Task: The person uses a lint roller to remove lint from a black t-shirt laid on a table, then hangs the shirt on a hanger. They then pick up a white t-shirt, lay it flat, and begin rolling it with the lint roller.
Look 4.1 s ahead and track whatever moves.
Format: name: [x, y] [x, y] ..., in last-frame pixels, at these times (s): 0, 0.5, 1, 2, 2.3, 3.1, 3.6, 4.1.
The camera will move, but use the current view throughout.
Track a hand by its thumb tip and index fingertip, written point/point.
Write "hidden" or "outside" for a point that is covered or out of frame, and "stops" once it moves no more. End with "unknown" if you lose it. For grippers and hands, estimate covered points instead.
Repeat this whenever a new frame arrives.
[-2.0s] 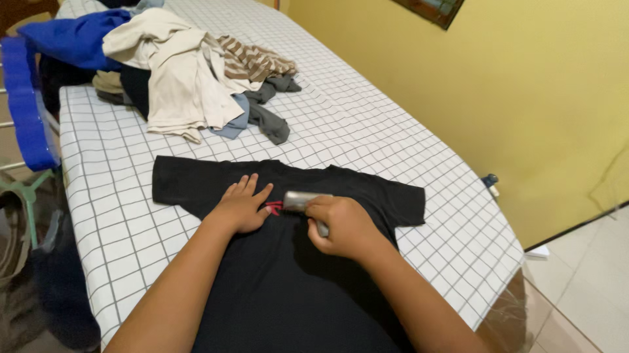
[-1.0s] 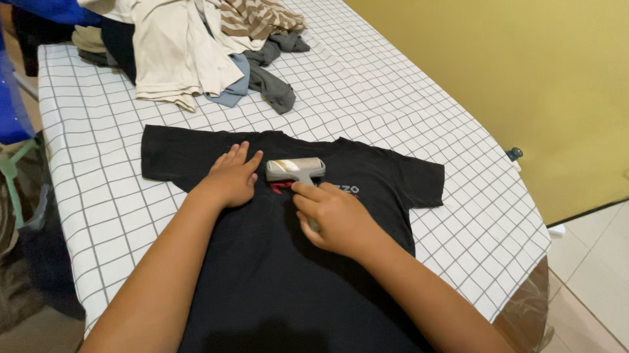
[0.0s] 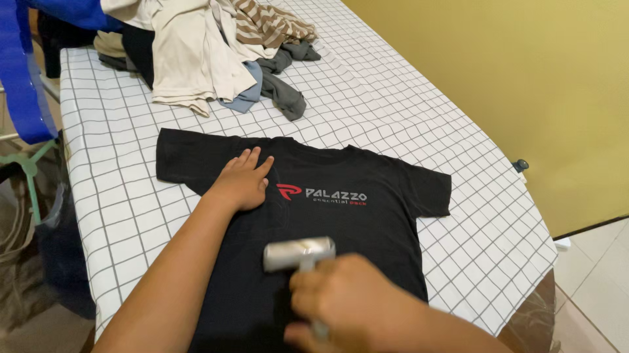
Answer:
grey lint roller: [301, 258] [299, 192] [300, 261] [294, 220] [291, 256] [293, 251] [290, 208] [289, 224]
left hand: [265, 181]/[270, 157] [265, 180]/[271, 158] [266, 179]/[267, 155] [264, 182]/[266, 156] [262, 182]/[264, 158] [262, 180]/[263, 155] [256, 177]/[261, 154] [253, 176]/[260, 156]
right hand: [298, 332]/[316, 310] [292, 254]/[298, 240] outside/[301, 326] [273, 310]/[293, 293] outside/[298, 338] [274, 349]/[295, 330] [281, 287]/[291, 273] [276, 306]/[287, 294]

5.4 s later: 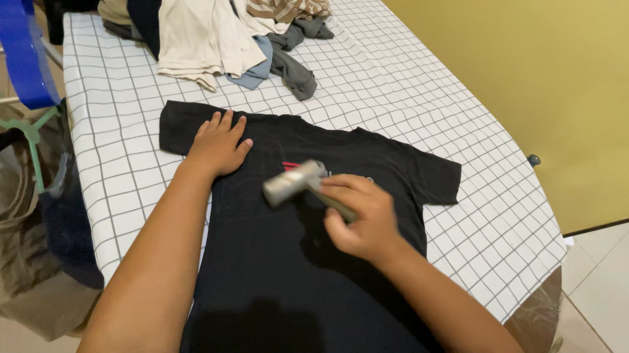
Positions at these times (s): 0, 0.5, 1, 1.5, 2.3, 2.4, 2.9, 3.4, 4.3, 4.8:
grey lint roller: [299, 184] [270, 180] [279, 197] [282, 221] [267, 191] [263, 185] [267, 192] [251, 182] [260, 185] [268, 194]
left hand: [250, 141]/[243, 116] [246, 141]/[242, 116] [245, 143]/[241, 120] [245, 143]/[242, 121] [233, 157]/[234, 128] [230, 157]/[232, 130] [225, 164]/[223, 130] [209, 167]/[221, 131] [212, 169]/[218, 133] [215, 168]/[219, 132]
right hand: [332, 212]/[322, 192] [307, 233]/[294, 210] [312, 242]/[299, 223] [315, 277]/[299, 254] [310, 241]/[294, 225] [311, 235]/[291, 218] [324, 224]/[280, 193] [299, 223]/[268, 188] [285, 219]/[274, 193] [290, 232]/[286, 213]

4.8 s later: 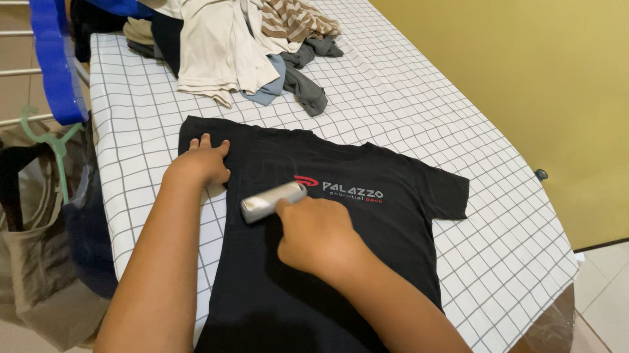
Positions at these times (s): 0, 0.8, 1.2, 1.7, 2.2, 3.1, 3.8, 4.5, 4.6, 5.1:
grey lint roller: [274, 202] [267, 168] [295, 181] [290, 163] [290, 149] [290, 144] [290, 161] [328, 163] [330, 159] [403, 224]
left hand: [223, 176]/[228, 141] [224, 172]/[240, 139] [246, 182]/[248, 147] [248, 182]/[247, 145] [248, 181]/[246, 144] [261, 170]/[256, 141] [257, 171]/[253, 144] stops
right hand: [295, 239]/[291, 220] [281, 200]/[277, 174] [314, 205]/[315, 185] [301, 190]/[302, 170] [290, 176]/[294, 158] [282, 171]/[286, 159] [293, 182]/[296, 171] [302, 185]/[302, 174] [307, 178]/[305, 168] [424, 227]/[424, 231]

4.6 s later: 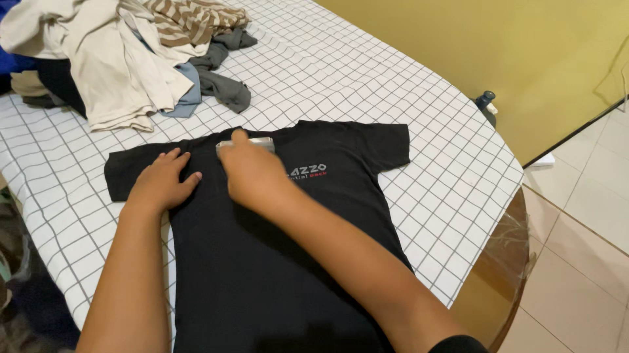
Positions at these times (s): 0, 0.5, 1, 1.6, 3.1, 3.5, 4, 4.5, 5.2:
grey lint roller: [252, 145] [333, 187] [349, 170] [353, 179] [335, 162] [336, 160] [330, 154] [331, 154] [336, 157]
left hand: [199, 177]/[187, 153] [197, 175]/[185, 153] [281, 164]/[287, 149] [315, 153]/[317, 137] [299, 143]/[304, 131] [297, 143]/[303, 130] [297, 143]/[302, 141] stops
right hand: [234, 171]/[230, 161] [352, 183]/[355, 187] [336, 215]/[338, 202] [362, 224]/[357, 202] [346, 215]/[341, 190] [346, 214]/[342, 189] [340, 208]/[336, 180] [345, 209]/[339, 181] [350, 211]/[344, 182]

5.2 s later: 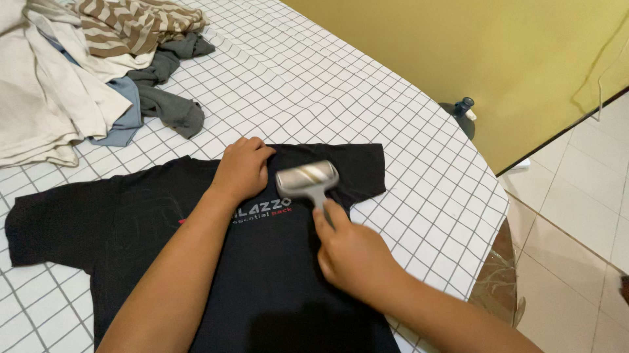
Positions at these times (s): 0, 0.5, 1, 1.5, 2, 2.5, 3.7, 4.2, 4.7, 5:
grey lint roller: [310, 183] [306, 172] [321, 227] [313, 175] [306, 172] [303, 183] [296, 184] [292, 180] [289, 174] [296, 174]
left hand: [265, 161]/[273, 154] [264, 161]/[273, 154] [266, 160]/[273, 154] [273, 158]/[275, 155] [318, 178]/[301, 208] [309, 202]/[303, 194] [302, 218]/[291, 198] [299, 213]/[290, 188] [296, 207]/[289, 177] [295, 212]/[300, 185]
right hand: [326, 248]/[319, 213] [319, 236]/[314, 205] [342, 299]/[336, 256] [318, 235]/[319, 204] [311, 237]/[311, 198] [349, 161]/[347, 154] [313, 148]/[316, 142] [316, 145]/[319, 142] [327, 135]/[328, 124] [333, 127]/[326, 111]

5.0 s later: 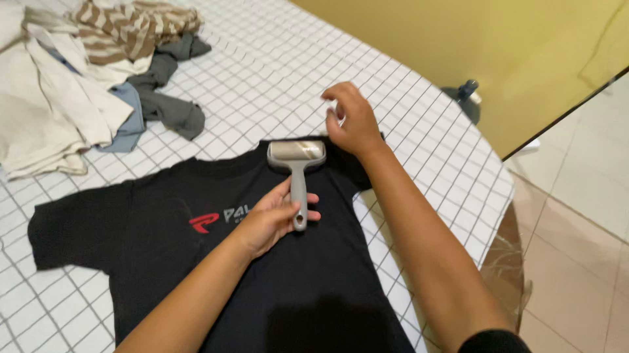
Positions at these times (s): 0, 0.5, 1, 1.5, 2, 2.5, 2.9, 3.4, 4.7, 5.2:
grey lint roller: [297, 164] [319, 161] [376, 173] [384, 134] [365, 144] [380, 149] [370, 159] [383, 131] [369, 166] [375, 169]
left hand: [298, 201]/[303, 175] [317, 226]/[315, 180] [313, 222]/[320, 199] [339, 172]/[326, 147] [344, 187]/[323, 147] [344, 187]/[319, 145] [343, 188]/[323, 148] [343, 188]/[322, 148] [349, 193]/[313, 145] [350, 197]/[313, 146]
right hand: [331, 114]/[323, 98] [320, 230]/[307, 205] [364, 203]/[366, 196] [375, 163]/[373, 153] [368, 179]/[366, 169] [376, 178]/[376, 170] [371, 182]/[371, 175] [378, 160]/[377, 151] [372, 195]/[370, 187] [388, 192]/[384, 186]

